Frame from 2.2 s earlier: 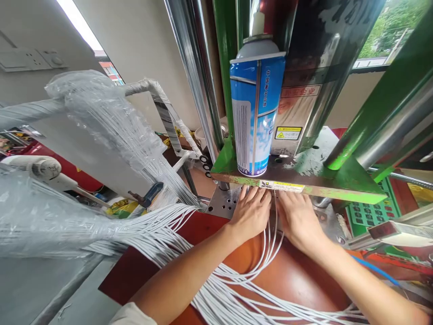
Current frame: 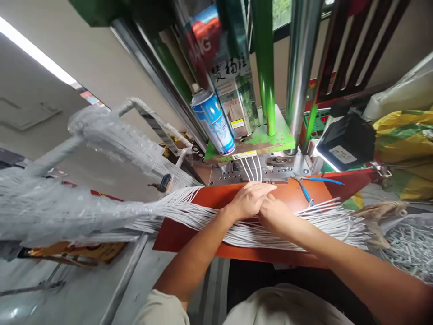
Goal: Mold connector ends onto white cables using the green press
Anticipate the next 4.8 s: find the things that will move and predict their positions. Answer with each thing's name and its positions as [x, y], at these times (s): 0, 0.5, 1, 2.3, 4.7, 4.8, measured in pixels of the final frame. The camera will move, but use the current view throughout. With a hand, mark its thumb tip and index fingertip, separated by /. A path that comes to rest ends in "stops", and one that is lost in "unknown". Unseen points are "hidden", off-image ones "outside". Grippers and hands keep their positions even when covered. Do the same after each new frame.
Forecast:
bunch of four white cables: [252, 170] [228, 174] [251, 168] stops
bunch of four white cables: hidden [244, 211] [271, 265] [253, 222] hidden [254, 222]
left hand: [264, 195]/[277, 190] [231, 196]/[234, 191] [276, 277]/[269, 277] [270, 190]/[266, 198] unknown
right hand: [265, 212]/[258, 205] [264, 211]/[262, 214] unknown

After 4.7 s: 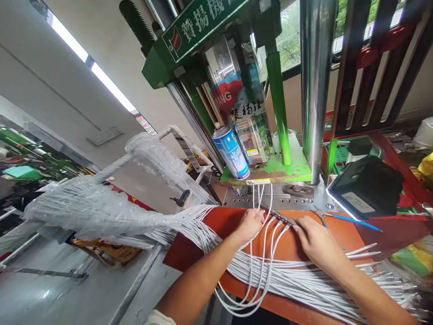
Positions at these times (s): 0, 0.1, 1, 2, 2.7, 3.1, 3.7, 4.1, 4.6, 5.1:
bunch of four white cables: [262, 197] [262, 197] [262, 197] [262, 197] [262, 197] [262, 197] [253, 199] [250, 197] [252, 198] [250, 207]
bunch of four white cables: hidden [264, 258] [268, 253] hidden [264, 277] [264, 262] [264, 254] stops
right hand: [295, 225]/[296, 230] [295, 225]/[296, 231] [302, 224]/[302, 231] [299, 231]/[299, 237] [292, 229]/[292, 232] [290, 230]/[290, 229] [290, 229]/[289, 226] [286, 209]/[284, 199] [268, 166]/[272, 166] [277, 174]/[280, 176]

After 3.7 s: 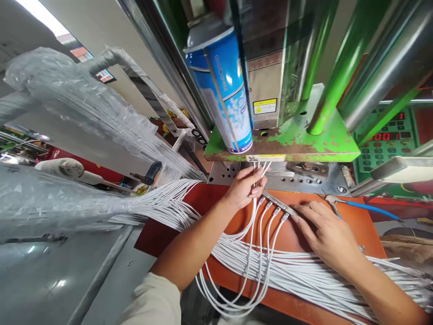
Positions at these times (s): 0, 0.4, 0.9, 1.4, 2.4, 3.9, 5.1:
metal connector jig bar: hidden hidden hidden [276, 154] [291, 198] stops
bunch of four white cables: [257, 185] [250, 180] [253, 183] [257, 209] [177, 219] hidden hidden
bunch of four white cables: [262, 248] [262, 248] [262, 248] [262, 248] [262, 248] [265, 196] hidden
left hand: [269, 171]/[271, 169] [265, 170]/[271, 173] [267, 174]/[271, 174] [270, 176]/[278, 183] [173, 175]/[185, 171] [267, 167]/[274, 154] [209, 264]/[208, 242]
right hand: [296, 218]/[293, 212] [297, 197]/[294, 182] [275, 134]/[279, 134] [292, 148]/[292, 150] unknown

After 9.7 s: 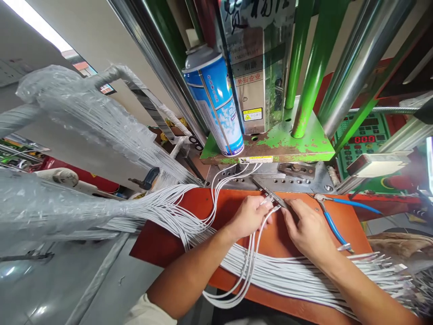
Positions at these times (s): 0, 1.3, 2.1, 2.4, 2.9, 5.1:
left hand: [272, 203]/[269, 213] [262, 199]/[260, 207] [257, 194]/[255, 204] [261, 204]/[258, 210] [260, 202]/[256, 205] unknown

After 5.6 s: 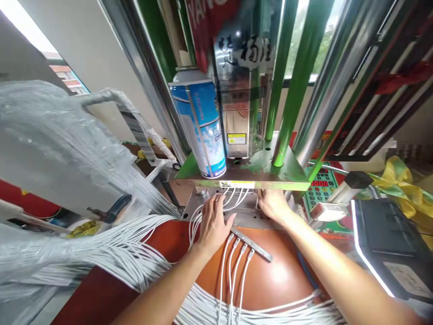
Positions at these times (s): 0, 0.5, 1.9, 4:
bunch of four white cables: [220, 203] [222, 202] [174, 224] hidden
bunch of four white cables: [233, 275] [233, 275] [233, 275] [238, 240]
left hand: [231, 211]/[227, 195] [228, 210]/[226, 196] [184, 222]/[178, 215] [239, 204]/[241, 192]
right hand: [257, 188]/[258, 188] [250, 179]/[254, 173] outside [246, 197]/[241, 189]

